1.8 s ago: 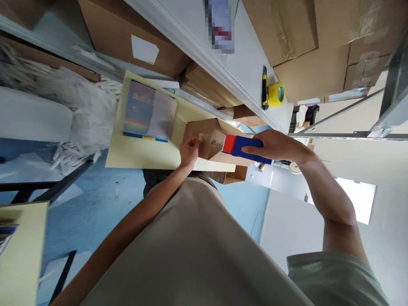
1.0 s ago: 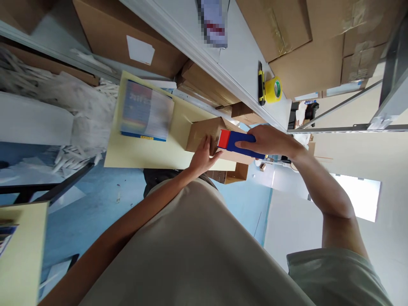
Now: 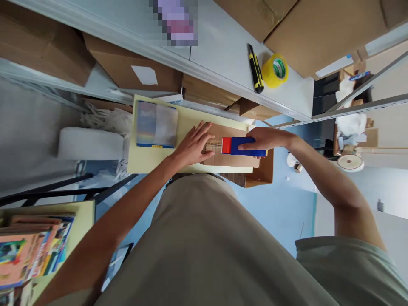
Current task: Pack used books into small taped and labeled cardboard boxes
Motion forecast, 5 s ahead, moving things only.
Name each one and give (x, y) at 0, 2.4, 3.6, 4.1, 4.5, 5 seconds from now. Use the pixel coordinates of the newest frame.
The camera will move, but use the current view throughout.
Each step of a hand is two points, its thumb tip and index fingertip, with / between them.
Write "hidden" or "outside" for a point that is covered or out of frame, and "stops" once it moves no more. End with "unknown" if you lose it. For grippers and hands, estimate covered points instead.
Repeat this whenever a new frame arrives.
small cardboard box with white label: (220, 148) (232, 148) (244, 151) (246, 146) (240, 147) (237, 146)
orange and blue tape dispenser: (243, 146) hidden (229, 53) (232, 56) stops
left hand: (213, 152)/(215, 139) (216, 169)/(214, 131) (236, 110)/(234, 86) (219, 145)/(206, 139) (216, 142)/(210, 146) (211, 145)/(201, 144)

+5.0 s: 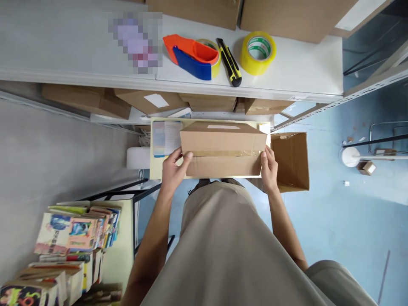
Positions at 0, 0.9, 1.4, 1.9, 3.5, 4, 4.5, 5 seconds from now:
small cardboard box with white label: (223, 150) (216, 145) (215, 152) (215, 147) (218, 152) stops
blue book wrapped in white foam sheet: (166, 139) (166, 139) (166, 139) (166, 139) (166, 136) (124, 120) (191, 150) (222, 150)
left hand: (193, 153)/(189, 152) (185, 134)/(190, 140) (183, 149)/(186, 155) (172, 147)/(172, 153) (176, 147)/(177, 142) (139, 138)/(142, 133) (196, 135)/(191, 122) (216, 139)/(214, 140)
right hand: (261, 155)/(254, 145) (247, 141)/(243, 147) (248, 155)/(244, 158) (258, 146)/(265, 158) (179, 141)/(179, 142) (140, 130)/(145, 136) unknown

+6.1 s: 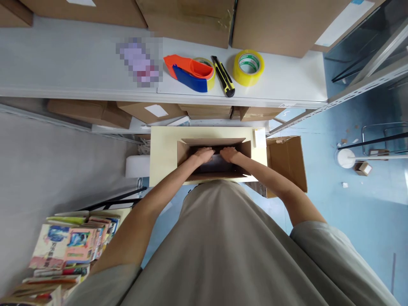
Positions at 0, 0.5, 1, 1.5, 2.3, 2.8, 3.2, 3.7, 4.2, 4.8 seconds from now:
small cardboard box with white label: (215, 158) (215, 158) (217, 160) (217, 156) (217, 159) (214, 154) (211, 150) stops
orange and blue tape dispenser: (190, 73) (190, 73) (190, 73) (190, 73) (190, 73) (190, 73) (190, 73) (186, 72) (189, 123) (182, 161)
blue book wrapped in white foam sheet: (216, 162) (209, 155) (209, 155) (209, 155) hidden hidden hidden hidden hidden hidden
left hand: (212, 158)/(215, 155) (173, 164)/(174, 156) (199, 171)/(199, 164) (203, 166)/(187, 142) (192, 159)/(188, 155) (190, 153)/(188, 150) (187, 149)/(185, 147) (186, 96)/(185, 85) (187, 140)/(183, 136) (153, 150)/(172, 154)
right hand: (224, 159)/(223, 156) (253, 159)/(250, 152) (236, 167)/(233, 156) (240, 162)/(244, 148) (242, 157)/(241, 158) (240, 154)/(237, 152) (237, 149)/(234, 148) (196, 84)/(197, 71) (182, 134)/(192, 128) (179, 172)/(192, 166)

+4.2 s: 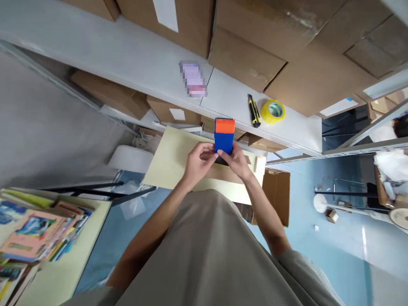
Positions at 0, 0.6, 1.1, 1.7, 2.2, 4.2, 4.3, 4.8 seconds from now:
orange and blue tape dispenser: (224, 139) (206, 169) (203, 176) (205, 154) (204, 153) (286, 174) (278, 176) (256, 175)
left hand: (218, 152)/(213, 147) (187, 152)/(196, 159) (196, 164)/(196, 168) (190, 151)/(190, 158) (200, 156)/(198, 161) (203, 165)/(204, 158) (201, 166)/(202, 158) (201, 163)/(199, 155)
right hand: (217, 146)/(221, 143) (200, 178)/(208, 175) (197, 178)/(214, 183) (197, 155)/(220, 163) (197, 153)/(219, 159) (279, 167)/(290, 172) (274, 179)/(282, 181) (255, 177)/(260, 175)

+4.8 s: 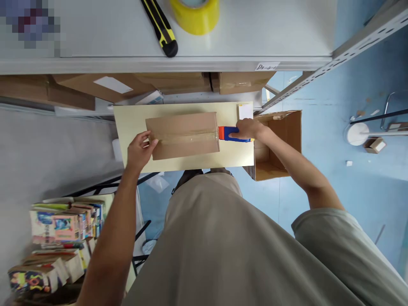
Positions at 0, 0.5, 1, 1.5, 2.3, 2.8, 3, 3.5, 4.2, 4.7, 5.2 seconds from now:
small cardboard box with white label: (183, 136) (167, 140) (167, 140) (169, 139) (165, 132) (165, 132) (165, 132) (165, 132) (165, 132) (165, 132) (167, 130)
orange and blue tape dispenser: (233, 133) (212, 142) (217, 136) (208, 131) (217, 148) (228, 161) (229, 162) (224, 161) (236, 151) (232, 143) (235, 146)
left hand: (156, 141)/(151, 132) (131, 139)/(134, 143) (131, 141)/(136, 146) (140, 139)/(138, 149) (147, 158)/(143, 148) (214, 172)/(211, 161) (212, 173)/(211, 162) (209, 169)/(208, 170) (198, 156)/(196, 158) (193, 148)/(192, 151) (197, 135)/(204, 135)
right hand: (229, 138)/(239, 132) (213, 146)/(219, 142) (211, 136)/(216, 142) (192, 131)/(204, 142) (213, 149)/(217, 152) (226, 170)/(229, 162) (229, 171)/(230, 163) (225, 171)/(225, 160) (234, 158)/(241, 149) (230, 150)/(236, 144) (232, 153)/(236, 148)

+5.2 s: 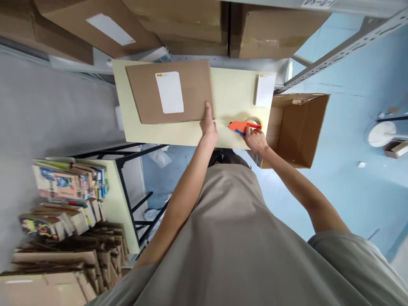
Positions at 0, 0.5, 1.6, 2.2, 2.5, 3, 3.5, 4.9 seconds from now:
small cardboard box with white label: (171, 92) (180, 98) (182, 99) (171, 103) (170, 104) (173, 106) (174, 109) (142, 113)
orange and blue tape dispenser: (245, 127) (218, 139) (227, 110) (221, 125) (218, 132) (222, 118) (218, 126) (230, 124)
left hand: (205, 107)/(212, 108) (192, 125)/(183, 123) (186, 136)/(170, 119) (197, 92)/(168, 69) (198, 103)/(174, 70) (207, 121)/(195, 89) (207, 120)/(198, 99) (206, 125)/(207, 107)
right hand: (241, 133)/(246, 129) (223, 145)/(220, 140) (231, 116)/(229, 111) unknown

